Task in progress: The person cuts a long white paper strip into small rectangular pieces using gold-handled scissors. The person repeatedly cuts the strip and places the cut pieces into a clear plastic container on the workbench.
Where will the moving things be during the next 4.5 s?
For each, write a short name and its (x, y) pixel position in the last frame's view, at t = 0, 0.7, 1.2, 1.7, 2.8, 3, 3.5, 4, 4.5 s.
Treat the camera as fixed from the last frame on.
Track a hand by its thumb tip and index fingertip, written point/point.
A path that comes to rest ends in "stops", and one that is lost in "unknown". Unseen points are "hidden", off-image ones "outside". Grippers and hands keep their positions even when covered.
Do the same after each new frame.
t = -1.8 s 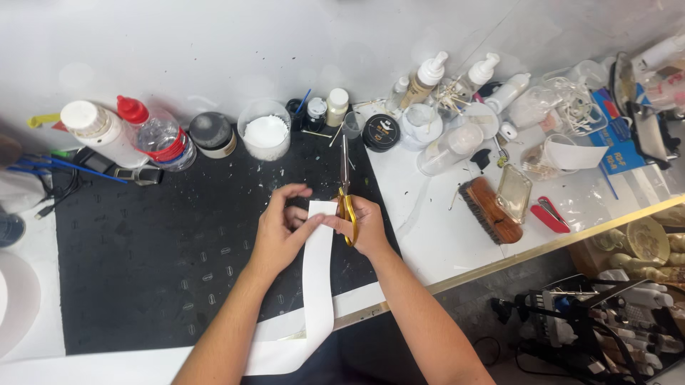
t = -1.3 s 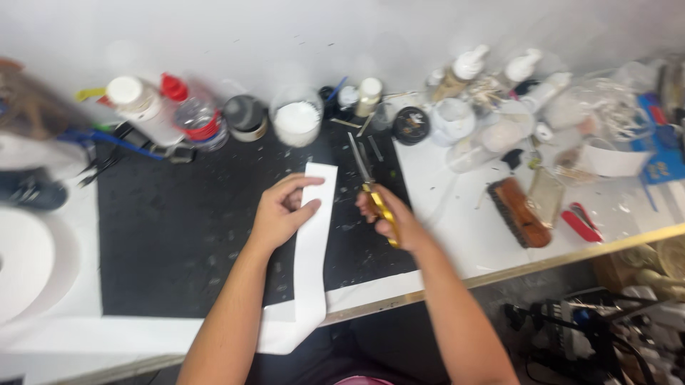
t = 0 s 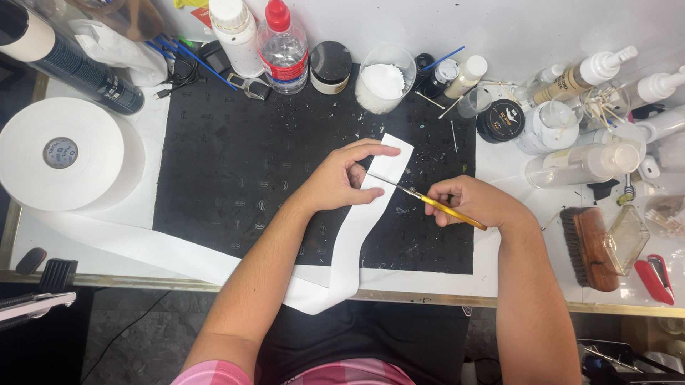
gold-handled scissors: (422, 197) (440, 181) (455, 177) (417, 147) (400, 189) (396, 185) (421, 189) (442, 172) (445, 169)
long white paper strip: (344, 273) (321, 242) (339, 236) (328, 277) (309, 270) (306, 271) (307, 257) (314, 211) (313, 231)
small white paper piece: hidden hidden hidden hidden hidden hidden (364, 119) (375, 80) (370, 82)
left hand: (378, 197)/(396, 153) (365, 125)/(368, 67) (365, 122)/(389, 77) (366, 186)/(349, 151) (354, 187)/(365, 146) (356, 186)/(368, 143) (361, 170)/(366, 116) (365, 123)/(372, 85) (368, 136)/(373, 94)
right hand: (433, 224)/(429, 217) (451, 213)/(434, 204) (454, 216)/(440, 197) (383, 171)/(397, 165) (417, 226)/(402, 203) (409, 224)/(401, 202) (430, 213)/(422, 208) (460, 202)/(428, 200) (443, 194)/(426, 191)

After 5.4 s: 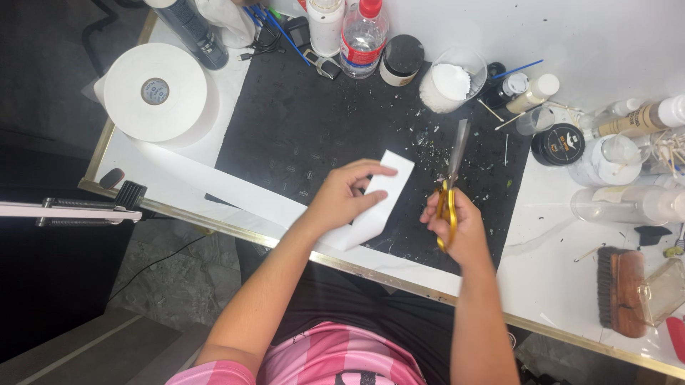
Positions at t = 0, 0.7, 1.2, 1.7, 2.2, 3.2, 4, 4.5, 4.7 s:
gold-handled scissors: (448, 186) (435, 216) (435, 213) (433, 213) (433, 217) (472, 196) (461, 178) (448, 229) (444, 245)
long white paper strip: (280, 211) (279, 210) (278, 210) (278, 208) (280, 205) (307, 190) (280, 203) (282, 186) (274, 193)
small white paper piece: hidden hidden hidden hidden (423, 164) (461, 81) hidden hidden hidden
left hand: (386, 199)/(395, 177) (391, 207)/(417, 173) (391, 207)/(416, 170) (391, 207)/(417, 168) (395, 206)/(423, 164) (425, 153)/(438, 124) (386, 219)/(390, 188) (382, 190)/(385, 168) (379, 190)/(401, 169)
right hand: (428, 224)/(430, 200) (448, 256)/(435, 234) (445, 238)/(444, 236) (439, 241)/(445, 237) (437, 241)/(446, 241) (438, 211)/(444, 209) (416, 188)/(433, 185) (454, 275)/(443, 255) (465, 292)/(442, 270)

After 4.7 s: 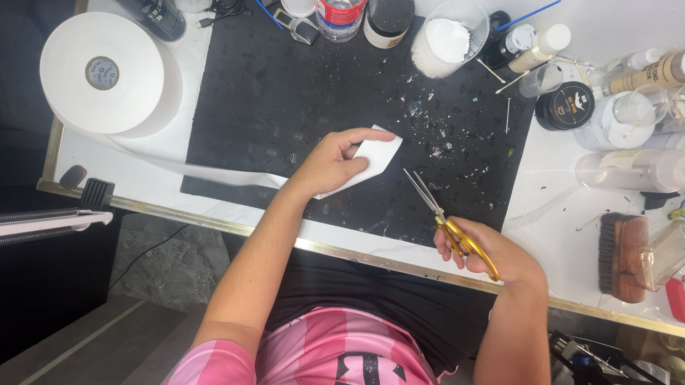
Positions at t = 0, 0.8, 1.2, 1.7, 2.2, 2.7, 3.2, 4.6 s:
gold-handled scissors: (441, 219) (428, 192) (414, 180) (413, 182) (447, 181) (444, 179) (432, 180) (422, 142)
long white paper strip: (252, 179) (245, 198) (248, 197) (247, 190) (248, 135) (240, 131) (209, 210) (211, 214)
clear plastic container: (448, 38) (448, 38) (448, 38) (448, 38) (448, 38) (455, 33) (384, 93) (334, 79)
small white paper piece: hidden hidden hidden (398, 130) (437, 33) (447, 22) (387, 87) hidden
left hand: (368, 165)/(391, 140) (374, 170)/(388, 130) (381, 177)/(395, 134) (382, 179)/(399, 129) (408, 90)/(440, 31) (397, 70)/(434, 49) (355, 142)/(381, 105) (339, 191)/(334, 164)
right hand: (465, 267)/(440, 245) (443, 228)/(434, 221) (425, 229)/(422, 204) (425, 204)/(431, 211) (445, 215)/(445, 206) (442, 209)/(443, 204) (412, 209)/(417, 199) (374, 163)/(389, 162)

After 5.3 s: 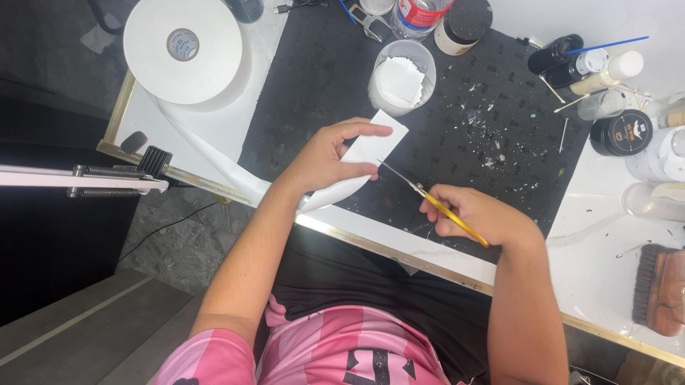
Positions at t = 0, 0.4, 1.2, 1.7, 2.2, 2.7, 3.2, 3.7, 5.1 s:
gold-handled scissors: (424, 194) (404, 183) (409, 188) (436, 197) (445, 198) (425, 157) (425, 139) (430, 199) (398, 186)
long white paper strip: (252, 187) (249, 186) (248, 183) (235, 173) (239, 171) (253, 185) (243, 174) (245, 157) (258, 148)
small white paper piece: hidden hidden (381, 121) (396, 82) (408, 80) hidden hidden hidden hidden
left hand: (373, 172)/(390, 133) (374, 176)/(390, 133) (376, 172)/(391, 115) (377, 133)/(404, 72) (381, 102)/(404, 87) (388, 159)/(392, 105) (358, 178)/(366, 157) (360, 168)/(383, 130) (367, 179)/(390, 129)
right hand: (435, 232)/(429, 215) (406, 220)/(411, 203) (412, 220)/(426, 218) (441, 224)/(442, 223) (452, 228)/(445, 225) (384, 183)/(399, 172) (381, 163)/(394, 161) (432, 233)/(438, 223) (392, 210)/(417, 214)

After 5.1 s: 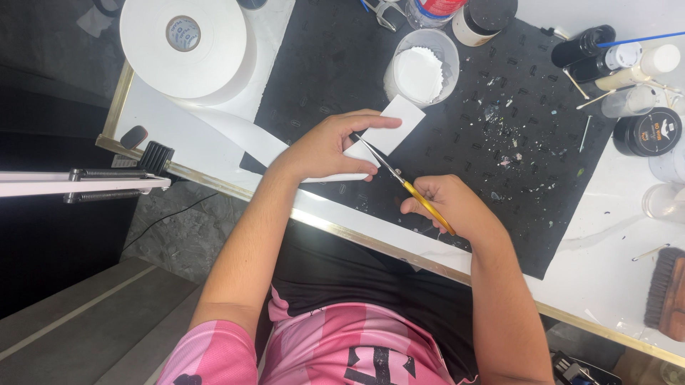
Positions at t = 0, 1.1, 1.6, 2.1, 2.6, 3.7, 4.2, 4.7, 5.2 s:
gold-handled scissors: (405, 183) (444, 188) (447, 186) (451, 186) (457, 183) (427, 145) (484, 151) (472, 189) (417, 206)
long white paper strip: (260, 144) (259, 136) (264, 133) (273, 127) (274, 122) (316, 159) (317, 164) (284, 151) (277, 151)
large white paper roll: (183, 33) (183, 33) (183, 33) (183, 33) (183, 33) (183, 33) (195, 65) (199, 74) (196, 77)
small white paper piece: (393, 124) (423, 62) (422, 63) (428, 76) (420, 68) hidden hidden hidden hidden
left hand: (372, 177)/(398, 125) (382, 100)/(416, 68) (390, 91)/(402, 79) (389, 103)/(415, 70) (390, 103)/(422, 66) (319, 177)/(313, 153) (366, 176)/(364, 166) (380, 139)/(380, 132) (375, 151)/(400, 133)
right hand: (398, 208)/(423, 213) (446, 210)/(447, 218) (450, 210)/(446, 215) (444, 205)/(447, 214) (452, 212)/(445, 209) (366, 162)/(395, 155) (421, 167)/(452, 161) (460, 223)/(453, 215) (418, 232)/(416, 235)

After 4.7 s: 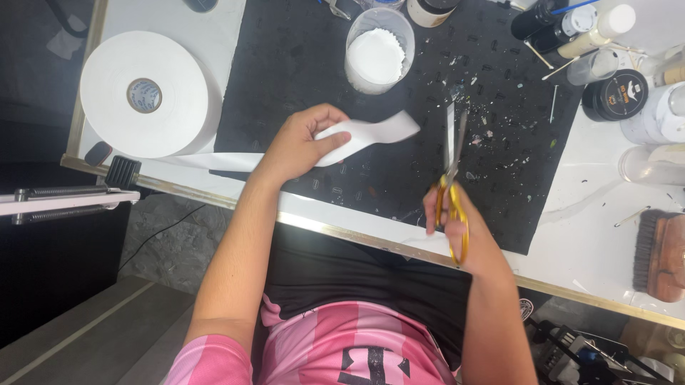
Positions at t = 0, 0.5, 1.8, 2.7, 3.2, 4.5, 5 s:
gold-handled scissors: (449, 179) (397, 201) (386, 185) (389, 190) (407, 213) (534, 196) (534, 196)
long white paper strip: (252, 163) (244, 164) (244, 164) (241, 167) (195, 231) stops
clear plastic container: (379, 51) (379, 51) (379, 51) (379, 51) (379, 51) (453, 156) (451, 138)
small white paper piece: hidden hidden hidden (388, 116) (384, 54) (454, 150) hidden
left hand: (349, 138)/(349, 131) (346, 151)/(370, 129) (361, 155)/(385, 120) (359, 158)/(383, 113) (377, 63)/(381, 44) (430, 137)/(436, 118) (435, 155)/(444, 121)
right hand: (441, 215)/(434, 207) (401, 227)/(401, 230) (385, 198)/(393, 222) (391, 212)/(399, 228) (412, 232)/(418, 244) (426, 198)/(490, 126) (429, 160)/(479, 114)

